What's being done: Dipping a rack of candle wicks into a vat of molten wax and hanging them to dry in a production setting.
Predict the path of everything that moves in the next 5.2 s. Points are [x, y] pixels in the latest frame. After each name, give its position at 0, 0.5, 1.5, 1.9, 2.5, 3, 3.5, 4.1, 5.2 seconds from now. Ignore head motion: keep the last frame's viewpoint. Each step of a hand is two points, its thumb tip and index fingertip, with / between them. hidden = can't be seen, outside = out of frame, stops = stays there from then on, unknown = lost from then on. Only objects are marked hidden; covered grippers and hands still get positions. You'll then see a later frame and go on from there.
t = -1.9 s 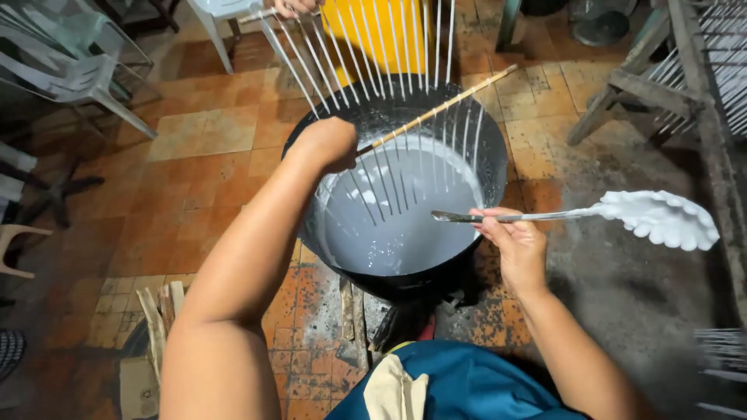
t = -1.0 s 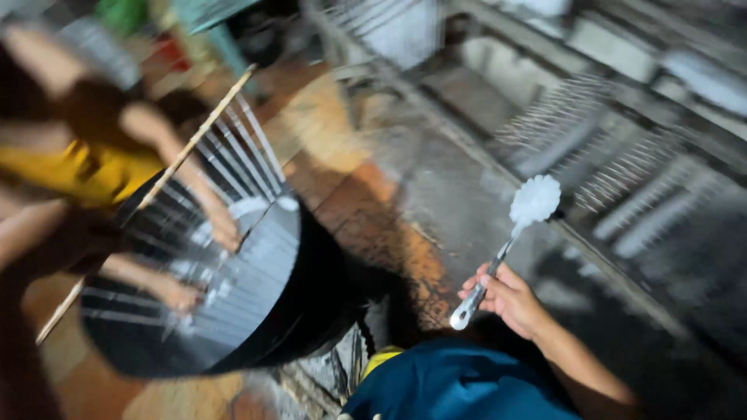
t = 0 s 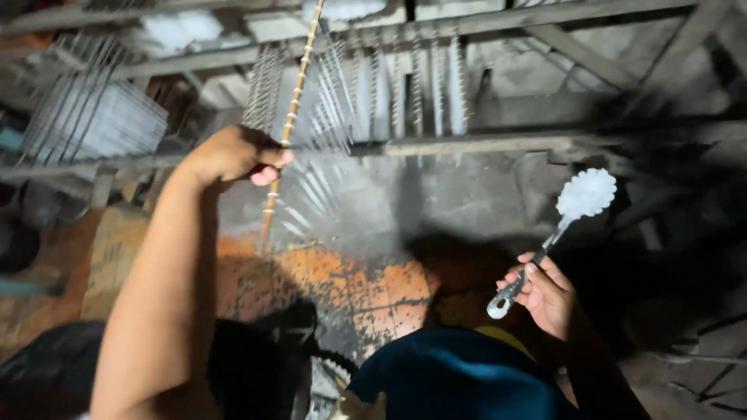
wax-coated metal ladle: [557, 237] [695, 193] outside [736, 152] [742, 146] [742, 154] [727, 127] [551, 123] [491, 132]
wooden rod with wax-coated wicks: [292, 117] [463, 19] [492, 46] [477, 76] [480, 78] [477, 80] [480, 74] stops
left hand: [289, 157]/[284, 159] [474, 30]/[465, 36] [493, 70]/[492, 72] [483, 95]/[480, 101] [486, 100]/[480, 104] [484, 107]/[475, 114] [441, 150]/[434, 163] [407, 261]/[409, 272] [299, 170]/[292, 172]
right hand: [530, 269]/[522, 257] [658, 225]/[645, 220] [678, 205]/[678, 192] [672, 199]/[658, 194] [676, 190]/[682, 176] [671, 207]/[665, 186] [681, 185]/[677, 167] [564, 154]/[547, 155] [501, 171]/[492, 179]

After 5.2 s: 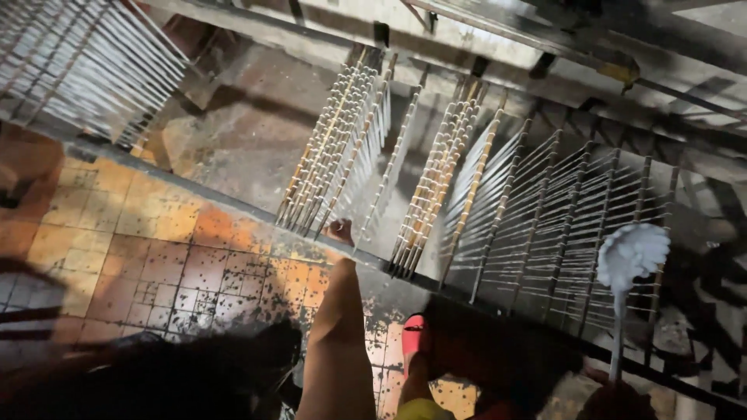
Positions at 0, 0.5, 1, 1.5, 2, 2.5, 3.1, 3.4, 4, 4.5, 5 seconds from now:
wax-coated metal ladle: [621, 306] [624, 306] [627, 305] [645, 298] [730, 333] outside outside outside outside outside outside
wooden rod with thin wicks: hidden hidden hidden hidden hidden [424, 163] [429, 160] [440, 151] [430, 157] [431, 157] [428, 144]
left hand: [343, 216]/[333, 216] [356, 232]/[350, 232] [359, 245]/[356, 244] [359, 331]/[360, 330] [351, 327]/[350, 325] [375, 236]/[378, 230] [390, 233]/[386, 225] [414, 229]/[418, 224] [390, 222]/[387, 225] [392, 231]/[389, 224] [381, 221]/[381, 220]

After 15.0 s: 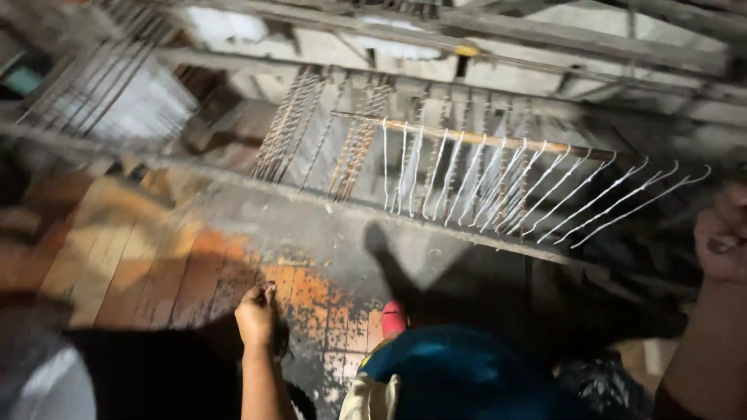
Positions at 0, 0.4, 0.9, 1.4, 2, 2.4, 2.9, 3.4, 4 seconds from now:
wax-coated metal ladle: hidden hidden [388, 169] [133, 223] [56, 215] [44, 164] [108, 128] [122, 186] [54, 269]
wooden rod with thin wicks: [514, 146] [447, 191] [239, 354] outside outside outside outside outside outside
left hand: [271, 287]/[272, 288] [202, 374]/[200, 367] outside outside outside outside outside outside outside
right hand: outside [654, 174]/[632, 153] [404, 208]/[395, 215] [178, 264]/[174, 271] [109, 248]/[107, 256] [79, 198]/[76, 204] [142, 167]/[125, 153] [163, 235]/[152, 217] [98, 333]/[98, 331]

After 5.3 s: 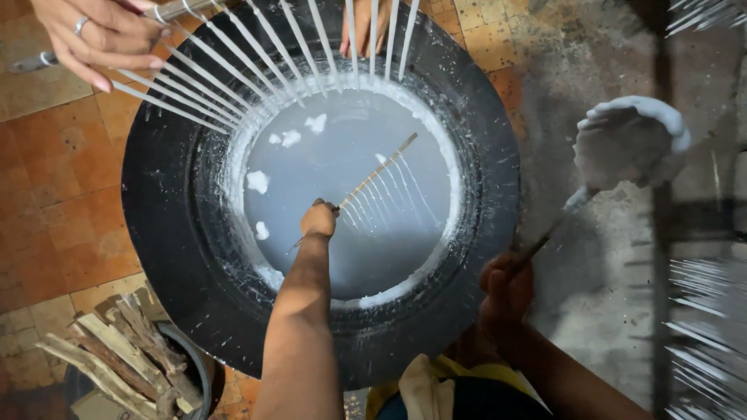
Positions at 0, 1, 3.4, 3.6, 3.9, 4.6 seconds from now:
wax-coated metal ladle: [572, 204] [569, 202] [396, 251] [365, 272] [396, 297] [408, 269]
wooden rod with thin wicks: [354, 195] [295, 282] [269, 265] [297, 250] [344, 253] [338, 180]
left hand: [338, 211]/[335, 212] [200, 374]/[207, 352] [184, 337]/[177, 338] [223, 311]/[220, 304] [293, 292]/[293, 293] [316, 204]/[314, 206]
right hand: [500, 268]/[490, 276] [661, 266]/[649, 236] [420, 245]/[431, 241] [408, 264]/[378, 272] [462, 305]/[428, 299] [469, 292]/[438, 269]

